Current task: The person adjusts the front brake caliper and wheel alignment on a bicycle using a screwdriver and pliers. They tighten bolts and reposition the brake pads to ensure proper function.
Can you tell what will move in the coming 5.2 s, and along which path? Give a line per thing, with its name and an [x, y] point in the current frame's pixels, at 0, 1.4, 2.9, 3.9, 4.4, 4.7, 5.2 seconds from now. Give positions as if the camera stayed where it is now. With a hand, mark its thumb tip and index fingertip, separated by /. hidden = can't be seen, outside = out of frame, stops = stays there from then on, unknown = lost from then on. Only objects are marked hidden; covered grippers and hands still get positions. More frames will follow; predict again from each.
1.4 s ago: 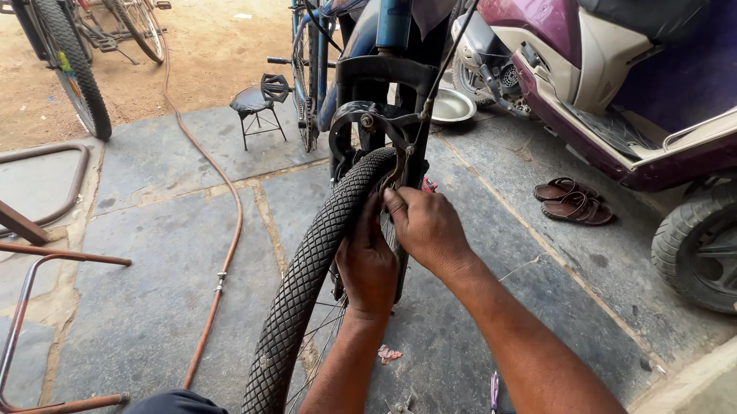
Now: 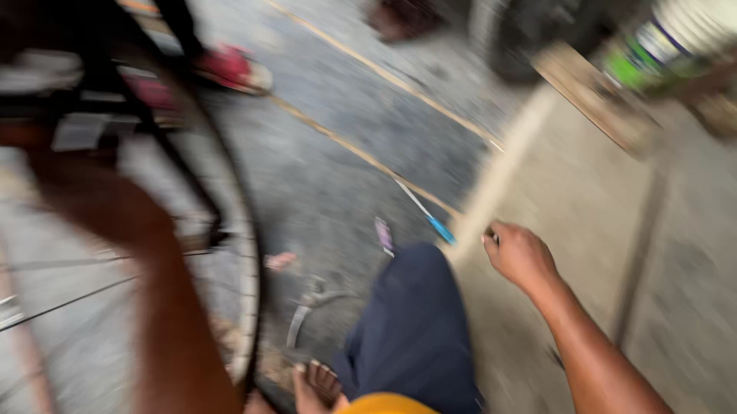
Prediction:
small metal wrench: hidden hidden [32, 67] [113, 105] [123, 168] [140, 171] [118, 117]
left hand: [209, 242]/[214, 236] [66, 103]/[85, 88] outside/[29, 82] outside/[46, 93] [27, 143]/[72, 112] [27, 144]/[62, 111] [22, 141]/[57, 100]

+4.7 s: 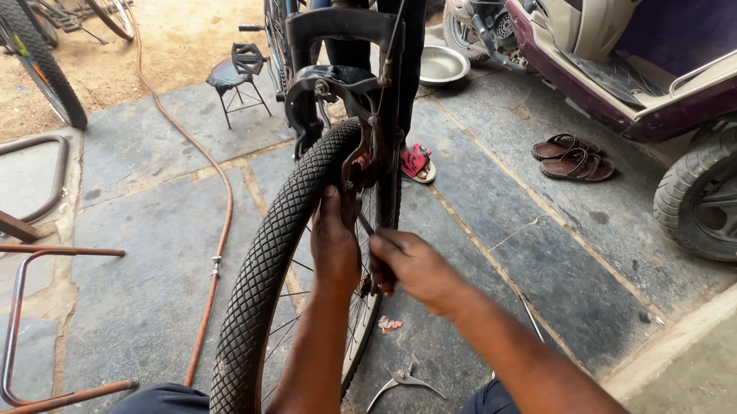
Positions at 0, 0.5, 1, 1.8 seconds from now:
small metal wrench: [367, 225] [370, 191] [366, 195] [358, 202]
right hand: [375, 239]/[370, 257] [386, 194]/[383, 196] [379, 199]/[379, 216] [367, 207]/[365, 227]

